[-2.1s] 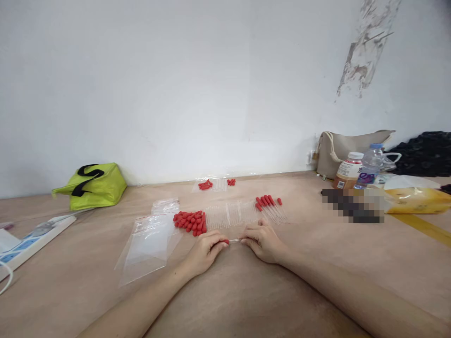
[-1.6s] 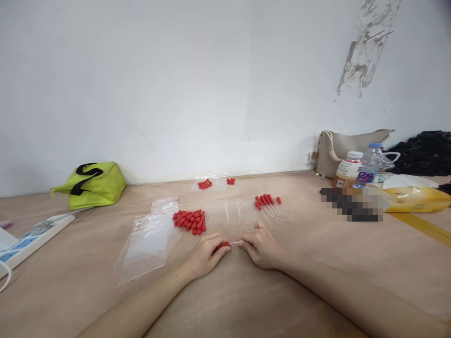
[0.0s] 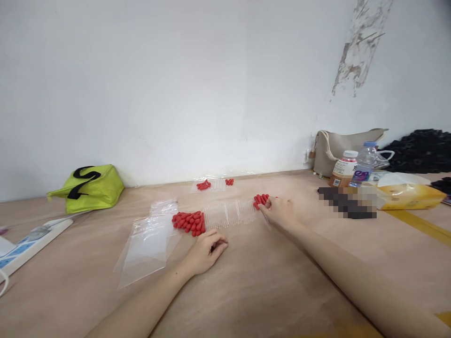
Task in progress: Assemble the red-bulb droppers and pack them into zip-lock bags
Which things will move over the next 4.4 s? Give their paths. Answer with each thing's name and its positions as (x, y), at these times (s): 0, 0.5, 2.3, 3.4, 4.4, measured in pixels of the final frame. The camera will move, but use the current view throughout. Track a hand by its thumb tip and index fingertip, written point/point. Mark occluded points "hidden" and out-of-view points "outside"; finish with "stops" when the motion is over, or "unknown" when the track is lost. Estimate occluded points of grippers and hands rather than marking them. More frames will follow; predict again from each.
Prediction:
red rubber bulb: hidden hidden (212, 216) (226, 243) (225, 254)
clear dropper tube: hidden hidden (243, 245) (239, 242) (238, 252)
left hand: (225, 244)/(228, 247) (226, 244)/(228, 247) (214, 210)/(213, 215) (226, 245)/(232, 241) (232, 255)/(233, 258)
right hand: (261, 205)/(267, 211) (258, 210)/(257, 208) (250, 243)/(252, 244) (245, 246)/(241, 248) (242, 250)/(244, 259)

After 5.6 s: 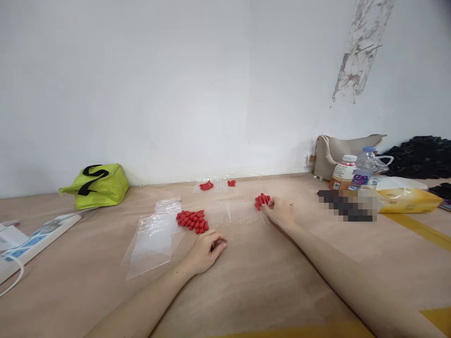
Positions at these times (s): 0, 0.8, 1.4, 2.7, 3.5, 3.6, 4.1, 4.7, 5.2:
red rubber bulb: hidden hidden hidden (218, 221) (229, 238) (229, 239) (231, 245) (231, 251) (249, 206)
clear dropper tube: hidden hidden hidden (242, 249) (243, 237) (242, 238) (242, 244) (241, 251) (259, 217)
left hand: (225, 244)/(227, 245) (225, 244)/(227, 244) (225, 244)/(228, 245) (212, 222)/(215, 224) (229, 240)/(234, 243) (230, 239)/(234, 243) (234, 246)/(236, 248) (235, 253)/(237, 257) (225, 245)/(228, 241)
right hand: (265, 205)/(269, 207) (259, 206)/(262, 213) (259, 211)/(257, 210) (249, 253)/(250, 245) (252, 238)/(246, 241) (251, 240)/(246, 242) (248, 243)/(244, 246) (246, 247)/(248, 257) (261, 219)/(261, 225)

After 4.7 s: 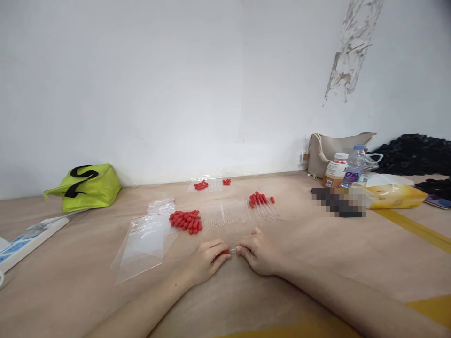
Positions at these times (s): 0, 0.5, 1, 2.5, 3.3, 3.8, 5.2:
red rubber bulb: (224, 252) (242, 206) (269, 192) hidden hidden hidden hidden
clear dropper tube: (235, 251) (252, 216) (276, 201) hidden hidden hidden hidden
red rubber bulb: hidden hidden hidden hidden hidden (221, 231) (220, 246)
clear dropper tube: hidden hidden hidden (242, 208) (244, 239) (244, 230) (233, 244)
left hand: (228, 253)/(231, 257) (219, 246)/(222, 241) (219, 246)/(223, 245) (219, 245)/(222, 245) (194, 214)/(193, 215) (217, 229)/(219, 230) (226, 246)/(226, 250)
right hand: (240, 246)/(241, 257) (254, 218)/(254, 224) (272, 197)/(275, 203) (247, 211)/(249, 214) (252, 244)/(249, 243) (251, 234)/(248, 235) (238, 242)/(236, 246)

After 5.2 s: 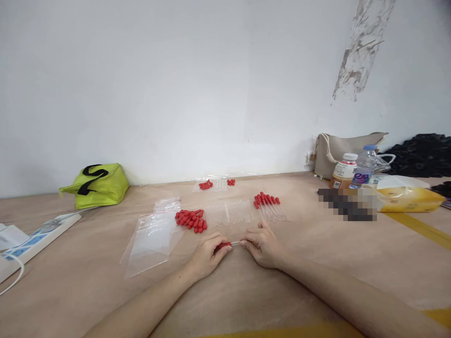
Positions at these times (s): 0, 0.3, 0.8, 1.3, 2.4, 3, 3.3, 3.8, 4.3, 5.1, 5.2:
red rubber bulb: (225, 245) (224, 244) (251, 204) stops
clear dropper tube: (237, 243) (236, 242) (259, 212) hidden (257, 211) stops
red rubber bulb: hidden hidden hidden hidden hidden (215, 221) (228, 244) (226, 237) (227, 243) (226, 248) (228, 249)
clear dropper tube: hidden hidden hidden hidden (243, 234) (243, 239) (242, 240) (244, 232) (240, 241) (238, 248) (238, 249)
left hand: (231, 245)/(231, 249) (230, 245)/(231, 248) (225, 243)/(229, 234) (225, 244)/(230, 243) (201, 215)/(200, 220) (211, 224)/(212, 225) (224, 247)/(232, 240) (229, 239)/(229, 241) (231, 243)/(233, 246) (232, 250)/(234, 254) (232, 248)/(234, 253)
right hand: (243, 241)/(241, 246) (239, 241)/(244, 250) (256, 210)/(263, 224) (252, 202)/(257, 210) (254, 235)/(251, 235) (252, 243)/(249, 237) (252, 241)/(247, 235) (253, 235)/(247, 236) (248, 242)/(241, 242) (245, 246)/(246, 254) (244, 245)/(245, 255)

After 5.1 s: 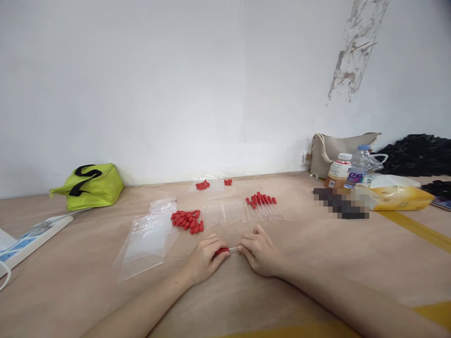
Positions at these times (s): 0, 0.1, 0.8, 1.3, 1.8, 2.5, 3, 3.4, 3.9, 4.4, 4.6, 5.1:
red rubber bulb: (223, 250) (225, 250) (255, 198) hidden hidden hidden hidden hidden hidden hidden hidden hidden
red rubber bulb: hidden hidden hidden hidden hidden (199, 227) (204, 222) (223, 243) (221, 237) (221, 238) (221, 241) (223, 247)
clear dropper tube: hidden hidden hidden hidden hidden hidden (247, 226) (246, 226) (238, 235) (234, 238) (234, 241) (235, 246)
left hand: (229, 252)/(230, 255) (228, 249)/(231, 254) (222, 245)/(227, 244) (222, 246)/(227, 244) (222, 246)/(226, 244) (205, 230)/(203, 228) (202, 226)/(203, 226) (219, 243)/(221, 247) (224, 239)/(225, 239) (224, 239)/(226, 241) (225, 241)/(227, 245) (228, 249)/(228, 254)
right hand: (242, 247)/(243, 255) (241, 246)/(242, 256) (255, 202)/(259, 212) (252, 202)/(256, 209) (248, 204)/(251, 209) (249, 204)/(251, 208) (252, 232)/(245, 228) (253, 232)/(249, 233) (247, 239)/(244, 239) (243, 243)/(241, 244) (243, 243)/(239, 244) (242, 244)/(241, 249)

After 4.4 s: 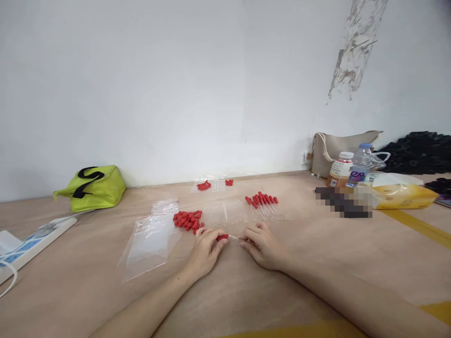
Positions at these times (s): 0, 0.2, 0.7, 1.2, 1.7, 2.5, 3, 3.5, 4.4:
red rubber bulb: (223, 238) (223, 240) (225, 246) (231, 234) (257, 199) hidden hidden hidden hidden
red rubber bulb: hidden hidden hidden hidden hidden hidden (201, 227) (222, 244) (221, 237)
clear dropper tube: hidden hidden hidden hidden hidden hidden hidden (247, 209) (235, 236)
left hand: (226, 239)/(228, 241) (227, 241)/(229, 244) (230, 248)/(230, 254) (224, 244)/(228, 230) (224, 247)/(229, 244) (221, 244)/(224, 240) (203, 231)/(199, 232) (218, 245)/(220, 245) (223, 240)/(224, 242)
right hand: (245, 242)/(243, 243) (245, 242)/(241, 244) (244, 243)/(243, 248) (248, 237)/(250, 241) (255, 202)/(259, 210) (244, 209)/(249, 212) (246, 210)/(249, 212) (249, 212)/(248, 216) (243, 239)/(237, 239)

